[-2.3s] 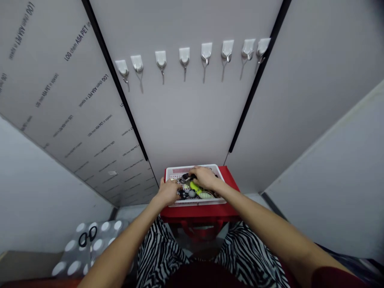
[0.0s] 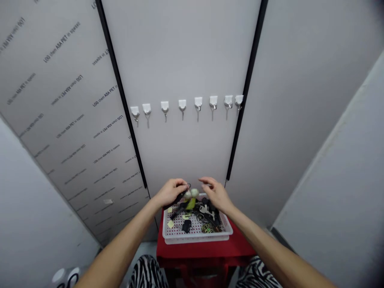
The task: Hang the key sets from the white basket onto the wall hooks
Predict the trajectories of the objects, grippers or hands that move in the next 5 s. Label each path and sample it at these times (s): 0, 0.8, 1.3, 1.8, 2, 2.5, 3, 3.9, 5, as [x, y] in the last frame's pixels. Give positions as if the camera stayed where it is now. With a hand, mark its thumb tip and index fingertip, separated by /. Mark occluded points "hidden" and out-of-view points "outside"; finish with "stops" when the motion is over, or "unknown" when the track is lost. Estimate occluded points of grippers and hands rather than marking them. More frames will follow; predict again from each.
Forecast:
key set with yellow-green tag and black strap: [189, 199] [164, 197] [143, 162] [145, 157] [143, 156] [147, 158] [143, 160] stops
right hand: [203, 186]/[199, 181] [164, 190]/[157, 187] [136, 138]/[134, 128] [134, 126]/[133, 117] [135, 127]/[133, 117] [147, 139]/[145, 131] [200, 213]/[196, 206] [209, 200]/[204, 198] [212, 213]/[210, 214]

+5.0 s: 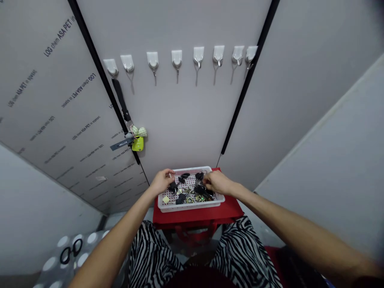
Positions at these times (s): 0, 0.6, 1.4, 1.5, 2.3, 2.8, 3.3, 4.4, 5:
car key fob with leather strap: hidden hidden hidden hidden [168, 158] [139, 128] [133, 116] [141, 118] [141, 118]
key ring with brass charms: [199, 198] [199, 198] [199, 198] [199, 198] [199, 198] [199, 198] hidden [196, 186] [198, 162]
left hand: [175, 179]/[176, 175] [188, 192]/[190, 186] [181, 191]/[186, 181] [181, 188]/[186, 177] [173, 145]/[175, 147] [145, 114]/[148, 120] [137, 98]/[141, 103] [181, 193]/[183, 192] [188, 163]/[189, 164]
right hand: [208, 185]/[205, 186] [213, 186]/[210, 183] [208, 187]/[202, 181] [209, 186]/[200, 181] [175, 138]/[171, 135] [132, 98]/[135, 97] [125, 79]/[131, 85] [197, 193]/[198, 192] [200, 154]/[200, 155]

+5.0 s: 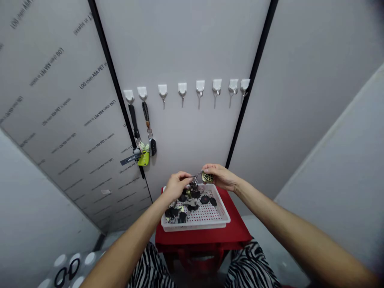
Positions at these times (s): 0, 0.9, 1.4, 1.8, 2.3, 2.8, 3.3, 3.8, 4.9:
key ring with brass charms: [201, 178] [162, 112] [165, 119] stops
bunch of small black-headed keys: hidden hidden [193, 194] [196, 197] [198, 201] [194, 178] [183, 106] [185, 111] [185, 111]
ring of black-headed keys: hidden hidden hidden hidden hidden hidden hidden [183, 195] [189, 201]
left hand: [192, 179]/[193, 180] [156, 101]/[157, 99] [170, 161]/[170, 158] [184, 207]/[188, 204] [184, 201]/[185, 206] [192, 178]/[196, 174] [178, 107]/[178, 103] [177, 147]/[180, 139] [186, 204]/[186, 201]
right hand: [203, 171]/[203, 172] [162, 97]/[163, 101] [184, 155]/[181, 153] [196, 211]/[191, 203] [202, 201]/[195, 197] [197, 172]/[192, 170] [185, 95]/[183, 94] [197, 124]/[192, 120] [193, 197]/[192, 198]

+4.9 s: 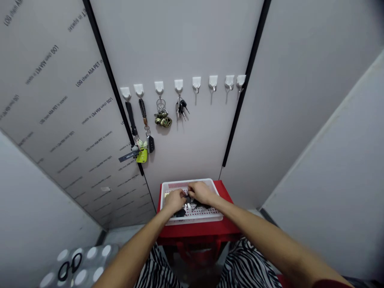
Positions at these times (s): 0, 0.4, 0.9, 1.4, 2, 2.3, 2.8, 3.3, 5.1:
ring of black-headed keys: [187, 196] [198, 187] [198, 154] [200, 95] [197, 107] stops
bunch of black-headed keys: hidden [198, 209] [198, 209] [198, 209] [198, 209] [199, 208] [199, 188] [198, 172] [210, 108]
left hand: [184, 199]/[184, 196] [190, 186]/[192, 184] [198, 148]/[199, 148] [195, 97]/[196, 92] [190, 195]/[191, 190] [194, 212]/[196, 206] [197, 186]/[199, 186] [201, 170]/[201, 168] [208, 124]/[212, 116]
right hand: [191, 192]/[190, 193] [197, 179]/[195, 180] [201, 146]/[200, 151] [201, 83]/[199, 89] [203, 190]/[198, 189] [208, 208]/[204, 204] [199, 182]/[199, 183] [202, 166]/[201, 163] [219, 98]/[215, 102]

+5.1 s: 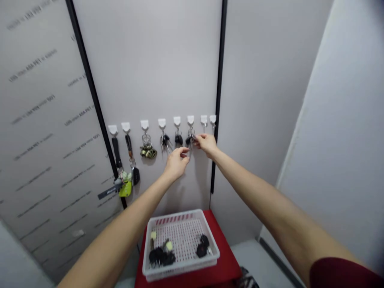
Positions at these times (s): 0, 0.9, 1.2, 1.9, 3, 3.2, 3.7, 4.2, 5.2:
black keys with dark tag: [157, 256] [164, 240] [172, 231] [183, 214] [204, 136] stops
pair of large black-headed keys: [203, 246] [203, 246] [203, 246] [203, 246] [203, 246] [203, 246] [187, 237] [185, 237] [221, 135]
small black key set: [169, 259] [169, 259] [169, 259] [169, 259] [169, 259] [170, 255] [170, 245] [168, 233] hidden
left hand: [188, 157]/[190, 150] [171, 235]/[169, 235] [175, 216]/[173, 217] [175, 197]/[176, 196] [187, 196]/[189, 188] [178, 252]/[183, 244] [171, 243]/[172, 240] [172, 225]/[171, 223] [209, 151]/[211, 145]
right hand: [196, 134]/[193, 136] [189, 237]/[185, 233] [176, 238]/[171, 231] [184, 205]/[186, 207] [211, 147]/[210, 142] [196, 219]/[192, 216] [195, 234]/[187, 228] [191, 229]/[189, 233] [218, 127]/[217, 128]

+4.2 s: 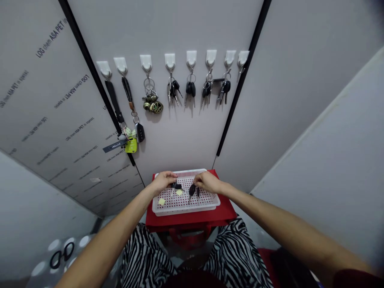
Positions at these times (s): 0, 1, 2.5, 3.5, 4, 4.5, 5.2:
key set with yellow-green tag and black strap: [127, 138] [127, 138] [127, 138] [125, 131] [93, 86] [196, 194] [196, 194]
car key fob with leather strap: [136, 121] [136, 121] [136, 121] [127, 118] [112, 90] [180, 181] [190, 181]
key ring with brass charms: [152, 102] [152, 102] [152, 102] [147, 99] [142, 89] [172, 132] [209, 183]
bunch of small black-headed keys: [173, 90] [173, 90] [173, 90] [173, 90] [173, 90] [173, 90] [175, 73]
ring of black-headed keys: [190, 90] [190, 90] [190, 90] [190, 90] [190, 90] [190, 90] [193, 56]
pair of large black-headed keys: [194, 190] [255, 78] [239, 83] stops
left hand: [178, 180]/[178, 179] [234, 101]/[237, 93] [151, 84]/[111, 35] [110, 92]/[114, 93] [101, 55]/[107, 59] [180, 169]/[181, 158] [165, 60]/[165, 70]
right hand: [196, 184]/[195, 187] [252, 65]/[249, 69] [155, 86]/[176, 24] [151, 85]/[147, 92] [148, 71]/[147, 78] [188, 153]/[183, 154] [195, 48]/[193, 58]

